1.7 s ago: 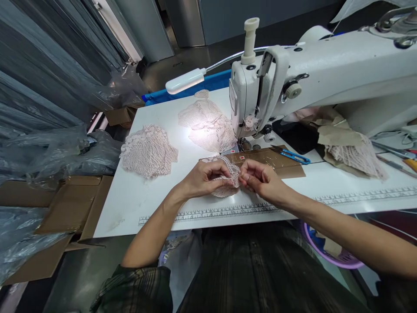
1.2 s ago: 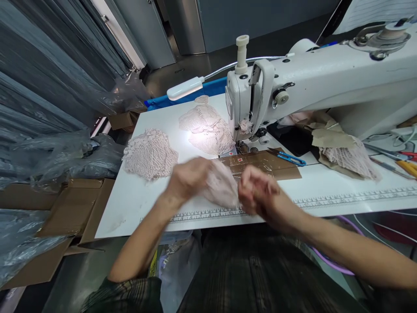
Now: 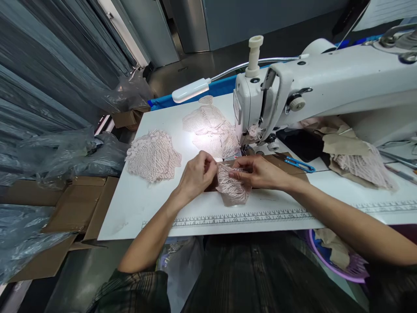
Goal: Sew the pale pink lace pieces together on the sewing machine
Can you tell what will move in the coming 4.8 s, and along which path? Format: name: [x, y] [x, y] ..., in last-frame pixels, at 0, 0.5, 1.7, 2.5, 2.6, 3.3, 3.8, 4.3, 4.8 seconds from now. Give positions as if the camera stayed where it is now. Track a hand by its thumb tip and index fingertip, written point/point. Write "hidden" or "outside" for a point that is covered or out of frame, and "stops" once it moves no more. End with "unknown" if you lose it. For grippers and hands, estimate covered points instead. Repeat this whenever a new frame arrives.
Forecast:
pale pink lace piece: [232, 184] [232, 186] [231, 187] [231, 190] [232, 194] [222, 206] [224, 201] stops
left hand: [215, 165]/[213, 167] [230, 178]/[227, 163] [229, 173]/[221, 160] [240, 182]/[234, 167] [242, 189]/[236, 170] [228, 187]/[221, 168] [235, 177]/[233, 161] [234, 177]/[234, 166] [230, 176]/[230, 178]
right hand: [230, 176]/[235, 180] [228, 169]/[232, 175] [233, 174]/[226, 168] [238, 173]/[239, 177] [242, 174]/[241, 179] [257, 180]/[259, 172] [240, 175]/[235, 179] [237, 176]/[240, 178] [237, 174]/[241, 176]

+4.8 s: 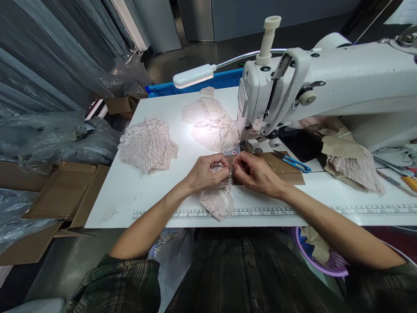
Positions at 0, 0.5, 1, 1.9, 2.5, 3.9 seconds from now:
pale pink lace piece: [218, 195] [216, 195] [216, 195] [219, 195] [216, 188] [225, 174]
left hand: [227, 171]/[228, 173] [229, 170]/[227, 174] [228, 173]/[228, 174] [235, 175]/[232, 161] [217, 154]/[214, 154] [229, 156]/[230, 153]
right hand: [235, 169]/[239, 171] [232, 172]/[232, 172] [237, 169]/[239, 170] [244, 169]/[243, 167] [257, 185]/[265, 192] [247, 177]/[239, 170]

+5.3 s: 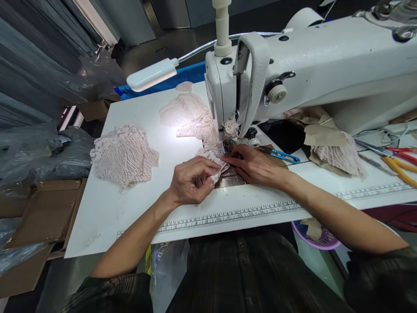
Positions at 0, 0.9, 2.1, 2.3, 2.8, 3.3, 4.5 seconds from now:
pale pink lace piece: [211, 165] [211, 167] [209, 164] [210, 163] [213, 180] [214, 180] [211, 173]
left hand: [214, 179]/[216, 180] [226, 186]/[228, 184] [226, 185]/[229, 183] [225, 187]/[227, 183] [225, 170]/[225, 160] [224, 169]/[225, 159] [222, 165]/[225, 154]
right hand: [235, 167]/[221, 160] [245, 165]/[228, 165] [241, 172]/[227, 170] [241, 171]/[226, 169] [239, 173]/[226, 171] [239, 172]/[226, 172] [238, 168]/[226, 165]

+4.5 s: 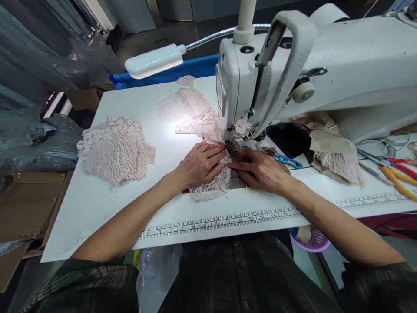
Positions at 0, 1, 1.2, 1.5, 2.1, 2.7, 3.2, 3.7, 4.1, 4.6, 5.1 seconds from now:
pale pink lace piece: [212, 174] [211, 175] [211, 174] [211, 173] [212, 166] [208, 156] stops
left hand: [224, 166]/[227, 155] [224, 166]/[228, 155] [224, 166]/[228, 155] [225, 164]/[227, 153] [225, 156]/[224, 146] [228, 175]/[229, 175] [228, 171]/[229, 171] [228, 175]/[228, 176] [228, 175]/[229, 176] [228, 185]/[228, 179] [229, 182]/[228, 176]
right hand: [240, 170]/[227, 166] [239, 171]/[227, 168] [240, 171]/[227, 167] [239, 170]/[228, 165] [245, 158]/[237, 151] [248, 157]/[242, 157] [239, 164]/[228, 157] [241, 165]/[227, 159] stops

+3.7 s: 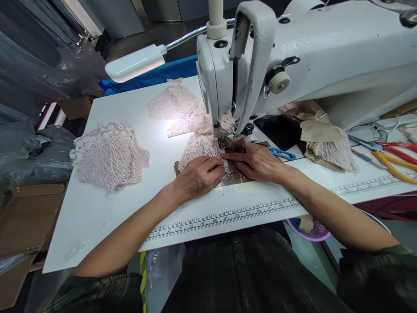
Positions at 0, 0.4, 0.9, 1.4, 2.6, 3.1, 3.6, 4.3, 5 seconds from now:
left hand: [223, 173]/[223, 173] [222, 173]/[223, 173] [223, 183]/[223, 176] [223, 179]/[223, 174] [223, 166]/[224, 163] [222, 159]/[222, 159] [215, 150]/[216, 154] [220, 158]/[221, 160] [222, 168]/[224, 162]
right hand: [235, 162]/[221, 156] [235, 162]/[221, 157] [236, 164]/[221, 160] [236, 163]/[222, 159] [242, 152]/[233, 152] [242, 153]/[232, 151] [233, 166]/[221, 159] [242, 146]/[235, 151] [237, 163]/[223, 159]

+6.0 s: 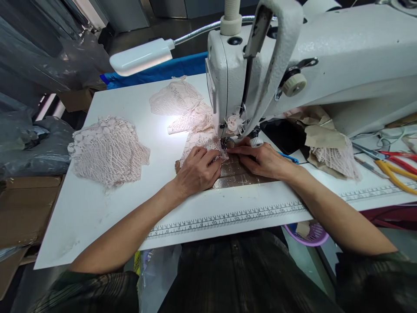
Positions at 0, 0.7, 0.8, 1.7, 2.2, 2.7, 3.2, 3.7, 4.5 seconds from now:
pale pink lace piece: [204, 147] [203, 147] [203, 147] [202, 144] [203, 144] [202, 145] [201, 143] [185, 142] [195, 147]
left hand: [219, 165]/[222, 164] [220, 167]/[226, 160] [220, 167]/[226, 161] [221, 167]/[224, 161] [221, 167]/[223, 156] [221, 167]/[222, 150] [221, 166]/[221, 149] [208, 158]/[209, 146] [192, 136]/[196, 128]
right hand: [241, 157]/[226, 152] [242, 158]/[226, 153] [244, 155]/[227, 149] [239, 161]/[225, 158] [236, 160]/[223, 152] [241, 153]/[229, 150] [235, 150]/[240, 150] [246, 145]/[250, 152] [243, 149]/[238, 151]

